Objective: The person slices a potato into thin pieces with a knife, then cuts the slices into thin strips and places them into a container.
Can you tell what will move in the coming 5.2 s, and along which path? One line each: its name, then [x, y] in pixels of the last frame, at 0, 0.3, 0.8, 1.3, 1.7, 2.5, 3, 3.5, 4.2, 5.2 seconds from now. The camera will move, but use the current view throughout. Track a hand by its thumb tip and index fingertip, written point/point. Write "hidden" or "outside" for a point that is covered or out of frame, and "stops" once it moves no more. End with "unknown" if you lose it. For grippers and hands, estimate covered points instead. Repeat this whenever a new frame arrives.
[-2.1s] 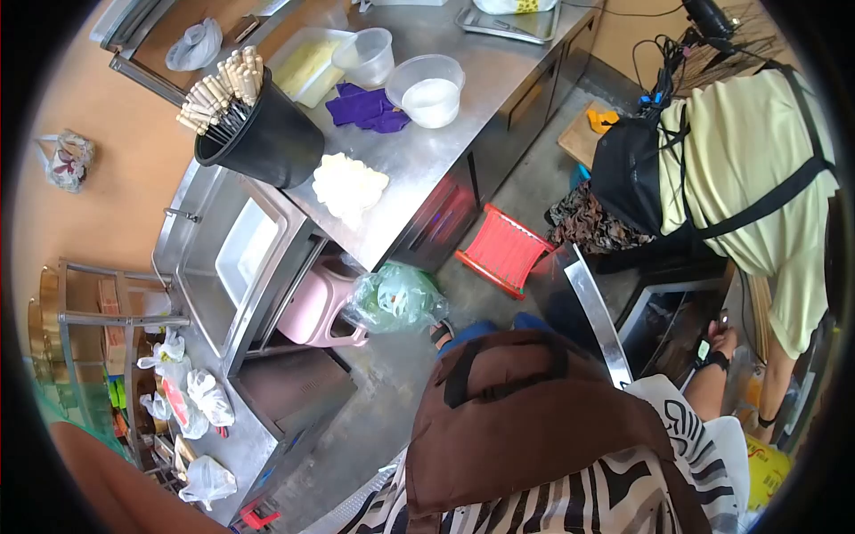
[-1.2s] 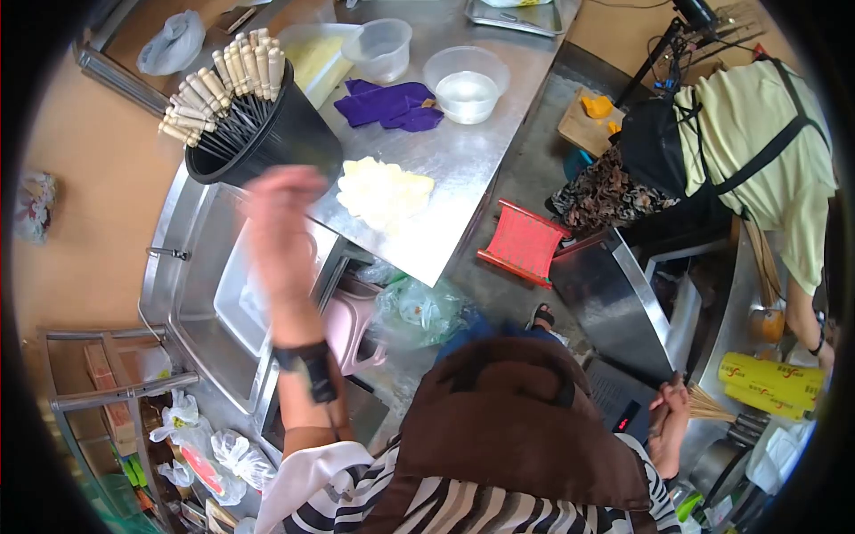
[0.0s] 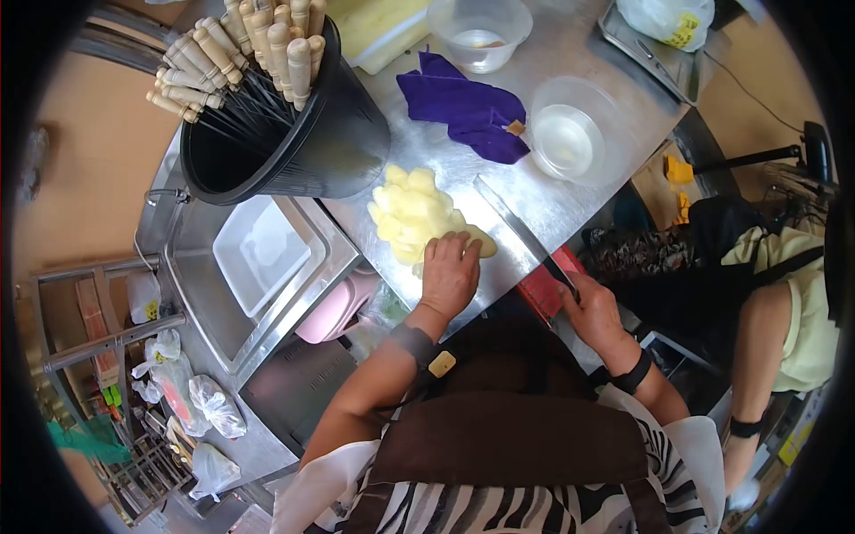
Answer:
steel cleaver knife: [525, 236] [538, 264] [510, 256] [512, 265] [509, 258] [508, 256] [501, 252] [499, 254] [478, 217] [488, 251]
stack of thin potato slices: [477, 242] [501, 245] [493, 242] [485, 247] [479, 249] [484, 254] [482, 256] [475, 240] [450, 220] [445, 239]
left hand: [474, 261]/[482, 245] [500, 263]/[505, 252] [499, 260]/[500, 253] [490, 264]/[489, 256] [486, 265]/[485, 258] [486, 266]/[488, 261] [486, 268]/[487, 265] [478, 251]/[478, 249] [463, 236]/[461, 230] [438, 269]/[448, 245]
right hand: [563, 289]/[565, 276] [567, 304]/[570, 292] [554, 310]/[558, 300] [548, 307]/[555, 308] [545, 298]/[549, 297] [538, 297]/[545, 300] [541, 303]/[549, 307] [540, 301]/[548, 305] [520, 263]/[530, 269] [535, 294]/[544, 298]

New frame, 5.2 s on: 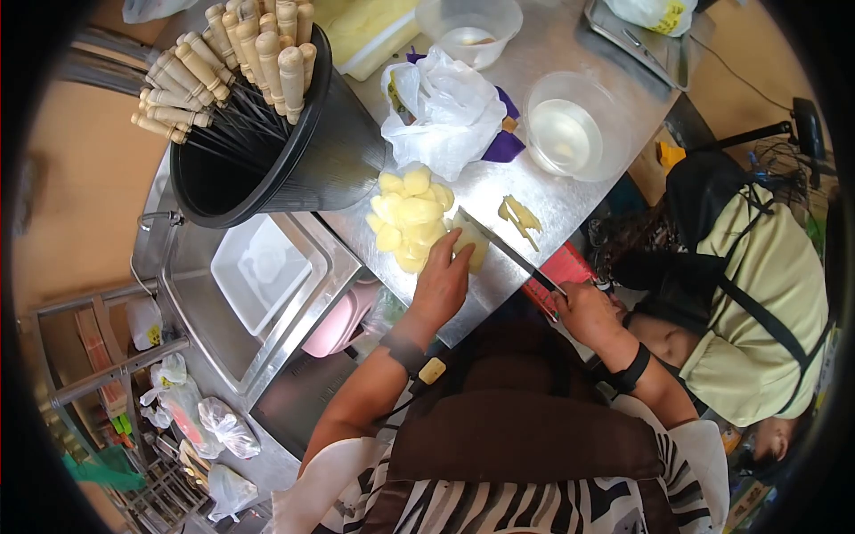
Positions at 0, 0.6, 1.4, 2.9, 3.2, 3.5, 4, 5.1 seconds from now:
steel cleaver knife: [510, 252] [513, 247] [497, 234] [513, 260] [493, 244] [498, 251] [498, 259] [497, 242]
stack of thin potato slices: [469, 242] [487, 234] [473, 226] [481, 236] [474, 241] [475, 239] [473, 244] [473, 246]
left hand: [462, 271]/[471, 248] [490, 259]/[489, 244] [481, 245]/[477, 227] [480, 258]/[479, 241] [478, 260]/[476, 244] [477, 258]/[476, 244] [474, 260]/[473, 246] [467, 260]/[475, 249]
right hand: [556, 294]/[564, 298] [563, 295]/[568, 294] [538, 266]/[545, 270] [564, 309]/[575, 311] [540, 290]/[549, 293] [542, 296]/[552, 300] [546, 306]/[556, 310] [538, 290]/[547, 295]

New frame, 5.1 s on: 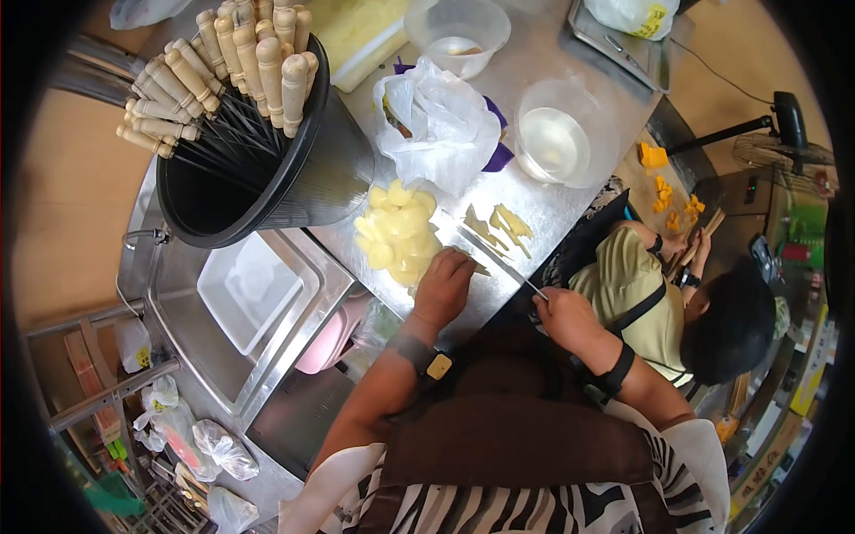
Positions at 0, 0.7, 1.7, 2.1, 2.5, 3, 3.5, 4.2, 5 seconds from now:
steel cleaver knife: [494, 255] [501, 279] [508, 268] [516, 257] [524, 262] [528, 274] [518, 271] [516, 276] [509, 270]
stack of thin potato slices: [472, 260] [468, 260] [471, 254] [480, 253] [480, 258] [478, 277] [488, 262] stops
left hand: [467, 274]/[474, 263] [465, 272]/[472, 262] [466, 273]/[473, 258] [469, 258]/[477, 240] [468, 266]/[475, 252] [467, 277]/[474, 269] [477, 273]/[486, 263] stops
right hand: [536, 299]/[544, 304] [544, 316]/[551, 319] [550, 310]/[556, 313] [558, 305]/[564, 309] [565, 313]/[571, 320] [563, 322]/[569, 327] [558, 315]/[566, 320] stops

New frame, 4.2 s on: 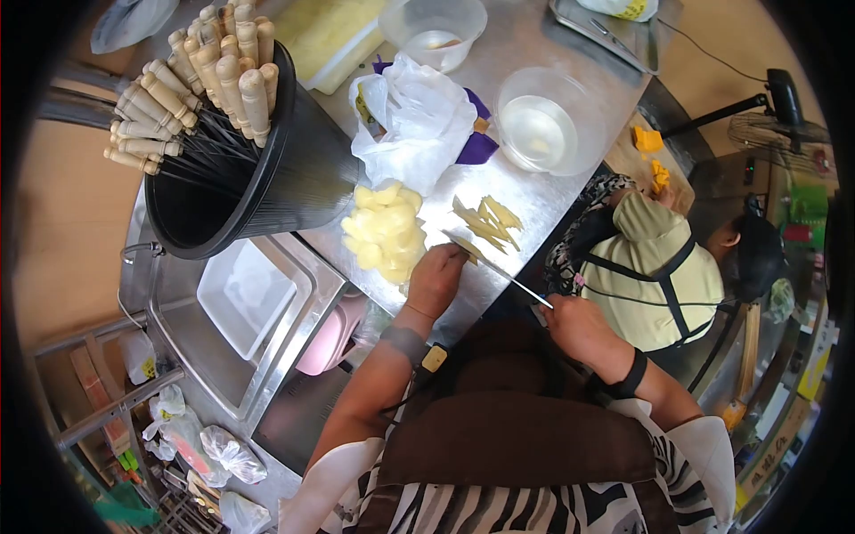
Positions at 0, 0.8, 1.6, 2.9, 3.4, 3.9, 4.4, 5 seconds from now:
steel cleaver knife: [498, 270] [491, 264] [492, 285] [497, 240] [499, 254] [495, 258] [492, 258] [492, 265]
stack of thin potato slices: [466, 251] [465, 256] [482, 223] [494, 212] stops
stack of thin potato slices: hidden hidden [379, 219] [470, 248] stops
left hand: [460, 263]/[464, 256] [455, 263]/[460, 256] [408, 242]/[397, 211] [460, 269]/[468, 245] [470, 268]/[471, 254] [462, 268]/[467, 258] stops
right hand: [542, 309]/[553, 313] [538, 305]/[550, 312] [544, 319]/[552, 320] [542, 282]/[551, 286] [550, 291]/[561, 292] [546, 294]/[557, 295] [542, 295]/[554, 297] [540, 299]/[550, 303]

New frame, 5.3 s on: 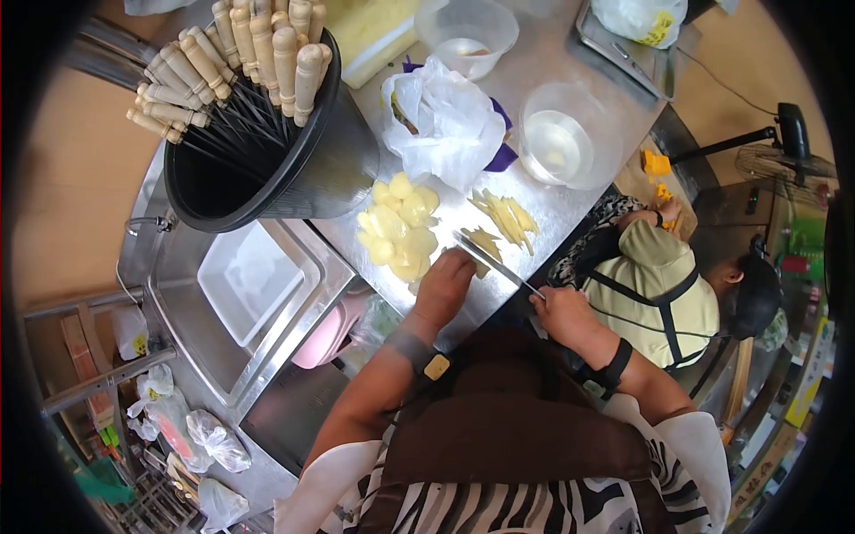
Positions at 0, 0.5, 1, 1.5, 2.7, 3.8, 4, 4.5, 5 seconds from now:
steel cleaver knife: [500, 266] [499, 276] [509, 291] [516, 236] [524, 240] stops
stack of thin potato slices: [481, 255] [479, 254] [484, 241] [511, 213] hidden hidden hidden hidden hidden
stack of thin potato slices: hidden hidden hidden hidden [392, 205] [383, 230] [383, 230] [389, 217] [394, 215]
left hand: [467, 275]/[473, 265] [465, 278]/[471, 270] [415, 253]/[393, 234] [428, 250]/[411, 231] [395, 229]/[397, 217] [403, 281]/[410, 276] [381, 275]/[382, 264] [380, 240]/[387, 230] [378, 232]/[383, 223]
right hand: [533, 299]/[544, 304] [534, 305]/[544, 310] [556, 324]/[565, 328] [558, 286]/[565, 290] stops

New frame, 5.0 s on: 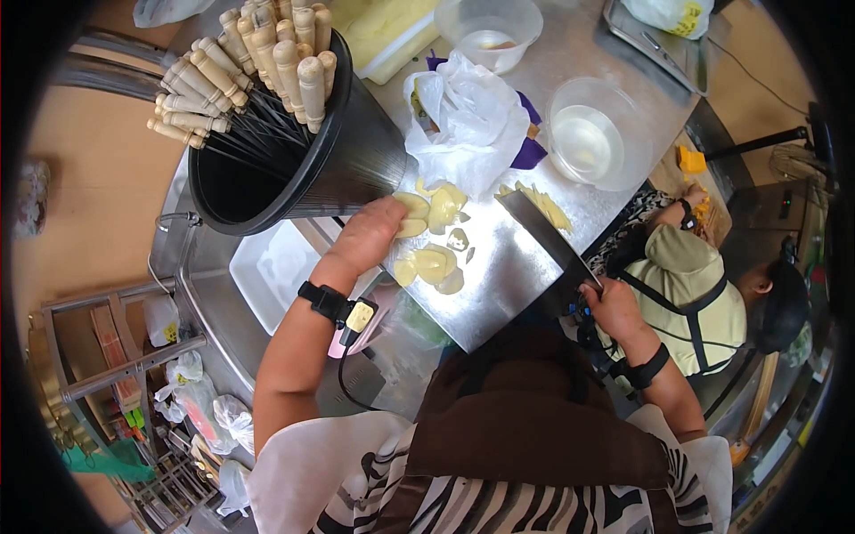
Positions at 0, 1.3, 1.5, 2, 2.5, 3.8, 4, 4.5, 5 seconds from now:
steel cleaver knife: [546, 238] [553, 239] [550, 241] [559, 275] [537, 264] [525, 259] [529, 252] [522, 261] [523, 269]
stack of thin potato slices: [410, 214] [522, 257] [522, 257] [519, 261] [516, 259] [507, 255] stops
left hand: [395, 230]/[400, 220] [517, 272]/[528, 247] [511, 277]/[520, 250] [516, 282]/[521, 270] [513, 281]/[519, 266] [508, 277]/[515, 262] [508, 279]/[515, 264] [507, 278]/[511, 264] [503, 282]/[508, 268]
right hand: [584, 286]/[592, 293] [582, 291]/[589, 299] [582, 294]/[591, 302] [579, 306]/[590, 309] [583, 304]/[592, 305] [568, 303]/[578, 305] [565, 293]/[576, 300] [563, 302]/[573, 304] [559, 305]/[573, 310]

